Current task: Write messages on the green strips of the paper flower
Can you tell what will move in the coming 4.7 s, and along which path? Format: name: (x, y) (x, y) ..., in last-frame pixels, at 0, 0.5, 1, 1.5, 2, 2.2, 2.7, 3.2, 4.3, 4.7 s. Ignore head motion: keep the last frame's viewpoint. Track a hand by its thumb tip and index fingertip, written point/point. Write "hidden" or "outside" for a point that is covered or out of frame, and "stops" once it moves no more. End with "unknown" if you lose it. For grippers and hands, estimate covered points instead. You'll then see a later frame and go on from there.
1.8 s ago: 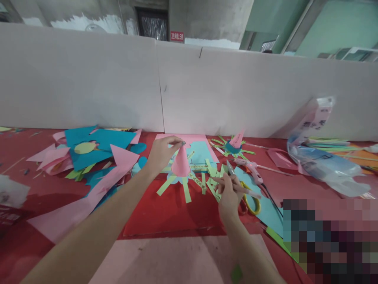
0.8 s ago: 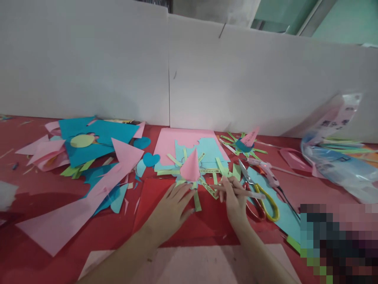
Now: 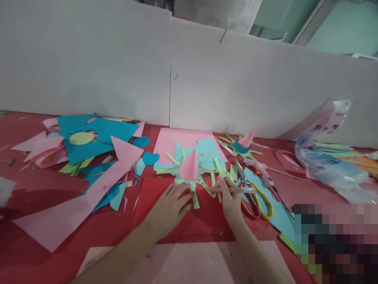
paper flower with pink cone and green strips: (190, 170) (190, 170) (191, 167) (197, 163) (198, 162) (193, 165) (190, 160) (195, 161) (191, 169) (191, 170)
pink pen: (235, 189) (227, 184) (237, 186) (265, 186) (260, 185) (257, 183) (257, 184) (257, 184) (235, 188) (226, 194)
left hand: (189, 204)/(195, 197) (192, 204)/(196, 196) (193, 173)/(191, 164) (202, 143)/(198, 147) (197, 148)/(206, 135) (198, 150)/(206, 136) (199, 139)/(202, 139) (203, 137)/(204, 136) (201, 210)/(199, 191) (202, 212)/(196, 190)
right hand: (219, 178)/(216, 190) (216, 173)/(213, 187) (229, 174)/(221, 184) (258, 173)/(247, 180) (255, 172)/(248, 178) (251, 172)/(246, 178) (252, 172)/(246, 178) (252, 173)/(246, 178) (226, 176)/(224, 175) (216, 181)/(214, 177)

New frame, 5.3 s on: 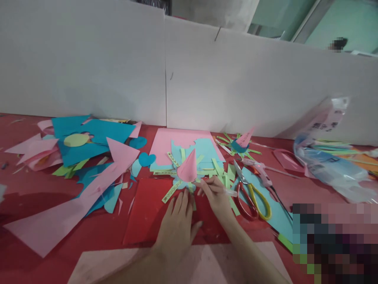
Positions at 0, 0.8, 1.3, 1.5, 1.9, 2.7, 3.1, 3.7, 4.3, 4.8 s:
pink pen: (216, 189) (216, 188) (217, 189) (216, 189) (215, 189) (215, 189) (214, 189) (226, 186) (218, 190) (217, 190)
left hand: (200, 219)/(193, 198) (200, 219)/(194, 197) (200, 219)/(195, 198) (200, 220)/(195, 198) (200, 220)/(195, 199) (201, 222)/(198, 200) (201, 222)/(199, 201) (201, 221)/(199, 194) (204, 229)/(200, 202) (203, 229)/(200, 202)
right hand: (200, 184)/(201, 189) (200, 183)/(201, 191) (203, 181)/(207, 193) (201, 183)/(206, 192) (201, 182)/(207, 192) (201, 183)/(206, 193) (200, 184)/(207, 194) (215, 176)/(214, 184) (201, 182)/(210, 194) (201, 183)/(210, 194)

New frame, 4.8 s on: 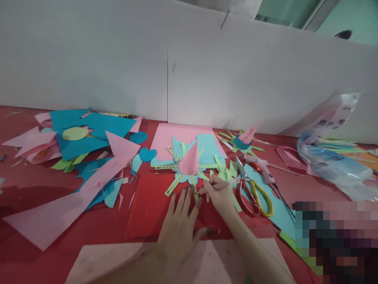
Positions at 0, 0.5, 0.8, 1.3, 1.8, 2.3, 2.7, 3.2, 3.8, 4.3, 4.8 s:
pink pen: (219, 186) (232, 182) (225, 186) (222, 190) stops
left hand: (205, 225)/(201, 198) (192, 201)/(197, 191) (185, 197)/(194, 191) (186, 196)/(195, 192) (183, 197)/(195, 192) stops
right hand: (204, 179)/(212, 191) (222, 171)/(215, 181) (208, 176)/(210, 189) (204, 182)/(211, 195) (204, 184)/(211, 195) stops

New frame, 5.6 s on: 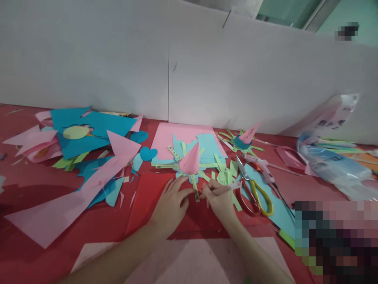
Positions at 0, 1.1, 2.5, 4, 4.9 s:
paper flower with pink cone and green strips: (190, 163) (190, 163) (196, 156) (190, 167) (189, 167)
pink pen: (220, 191) (232, 187) (260, 182) hidden (218, 190)
left hand: (182, 197)/(195, 192) (184, 193)/(198, 187) (208, 124)/(210, 125) (181, 191)/(186, 181) (196, 213)/(192, 190)
right hand: (205, 185)/(212, 195) (214, 179)/(220, 192) (246, 170)/(245, 178) unknown

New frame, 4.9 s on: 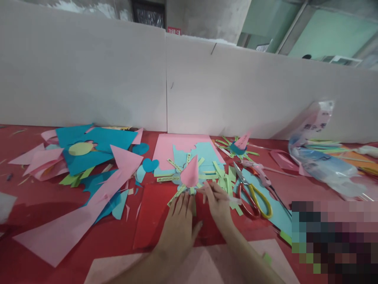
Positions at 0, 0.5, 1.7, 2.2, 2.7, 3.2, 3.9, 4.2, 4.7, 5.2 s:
pink pen: (219, 196) (218, 191) (218, 190) (216, 190) (217, 189) (217, 190) (216, 190) (217, 191) (217, 191) (227, 194)
right hand: (206, 186)/(205, 197) (204, 184)/(206, 194) (204, 183)/(209, 190) (203, 184)/(207, 190) (203, 185)/(207, 191) (203, 184)/(207, 190) (204, 183)/(208, 195) (203, 184)/(208, 193) (205, 183)/(209, 195) (212, 182)/(214, 192)

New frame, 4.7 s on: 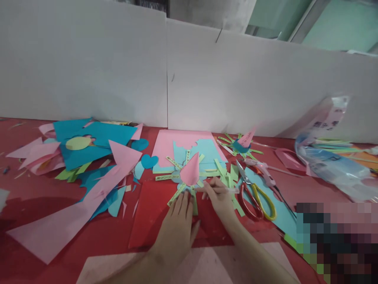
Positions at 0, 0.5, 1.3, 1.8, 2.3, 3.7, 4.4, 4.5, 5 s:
pink pen: (217, 190) (229, 194) (227, 197) (221, 192) (220, 192) (217, 191) (218, 192) (218, 191) (221, 191)
right hand: (204, 182)/(209, 194) (212, 181)/(214, 191) (214, 180)/(213, 177) (207, 182)/(206, 196) (205, 183)/(206, 196) (203, 184)/(207, 195) (203, 185)/(208, 197) (203, 185)/(208, 197) (208, 182)/(210, 192)

